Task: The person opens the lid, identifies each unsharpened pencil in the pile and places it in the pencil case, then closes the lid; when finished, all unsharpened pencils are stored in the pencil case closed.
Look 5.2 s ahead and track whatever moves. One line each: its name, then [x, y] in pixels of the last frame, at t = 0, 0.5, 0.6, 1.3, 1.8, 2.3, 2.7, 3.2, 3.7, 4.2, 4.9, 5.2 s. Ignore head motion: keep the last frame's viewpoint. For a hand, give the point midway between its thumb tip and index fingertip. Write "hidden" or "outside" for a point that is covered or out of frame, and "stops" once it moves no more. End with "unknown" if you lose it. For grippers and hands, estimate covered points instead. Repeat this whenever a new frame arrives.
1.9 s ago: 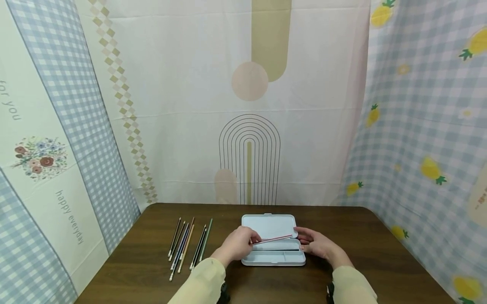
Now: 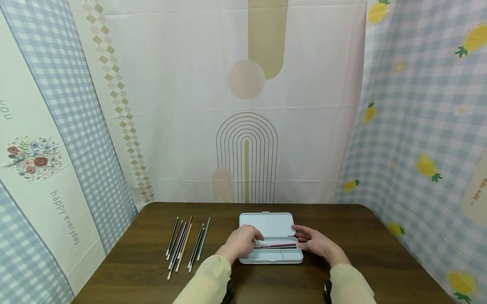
left hand: [261, 241] [260, 242] [260, 242] [260, 242] [256, 240] [242, 235] [227, 237] [213, 235] [210, 238] [208, 239] [211, 243] [216, 245]

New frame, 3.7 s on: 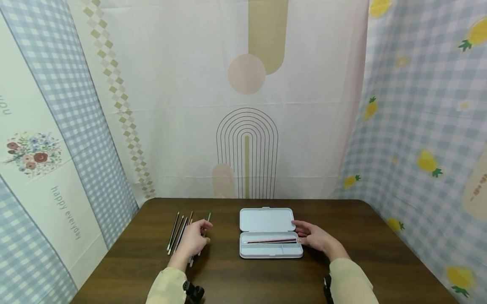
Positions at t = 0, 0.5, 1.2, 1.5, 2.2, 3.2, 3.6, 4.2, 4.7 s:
green pencil: [205, 233] [206, 233] [210, 234] [214, 237] [219, 238] [220, 238] [221, 236] [222, 231] [221, 228]
left hand: [212, 233] [209, 233] [213, 237] [217, 239] [220, 241] [219, 238] [219, 238] [218, 238] [220, 233]

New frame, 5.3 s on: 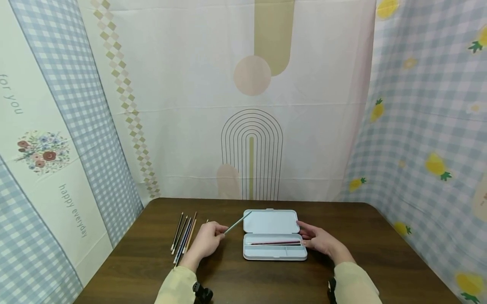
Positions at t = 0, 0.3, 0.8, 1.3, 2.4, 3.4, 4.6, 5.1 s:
green pencil: [231, 227] [241, 230] [254, 236] [265, 237] [278, 238] [277, 239] stops
left hand: [228, 233] [235, 236] [246, 240] [256, 239] [272, 239] [269, 235] [267, 234] [261, 232]

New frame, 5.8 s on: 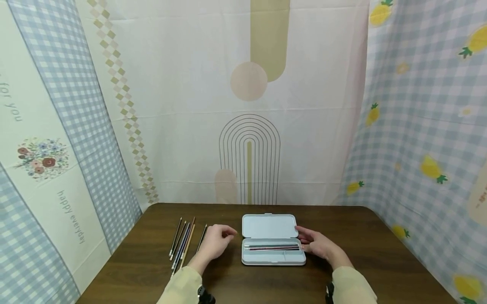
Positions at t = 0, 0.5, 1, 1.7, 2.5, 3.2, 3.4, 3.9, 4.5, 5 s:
left hand: [235, 235] [212, 240] [191, 243] [191, 247] [193, 250] [195, 251] [195, 252] [197, 252] [192, 250] [191, 248]

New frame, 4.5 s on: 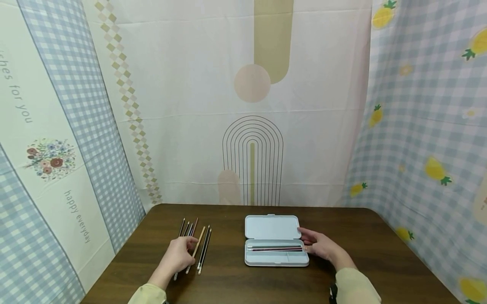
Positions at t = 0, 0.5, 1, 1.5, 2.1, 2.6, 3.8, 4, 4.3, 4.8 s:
yellow pencil: [196, 249] [196, 248] [199, 239] [211, 232] [233, 237] [252, 238] [277, 240] [278, 240] [277, 244] [276, 244]
left hand: [196, 251] [195, 249] [198, 243] [209, 241] [230, 244] [247, 244] [267, 241] stops

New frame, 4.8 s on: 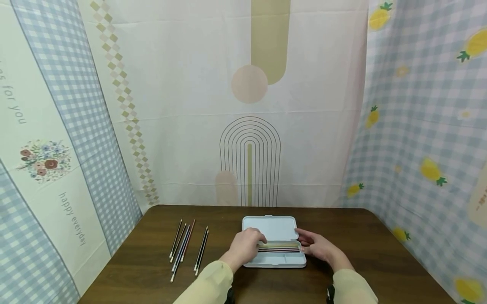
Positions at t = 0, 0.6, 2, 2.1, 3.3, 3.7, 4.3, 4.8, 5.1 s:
left hand: [262, 244] [258, 240] [212, 235] [207, 236] [194, 241] stops

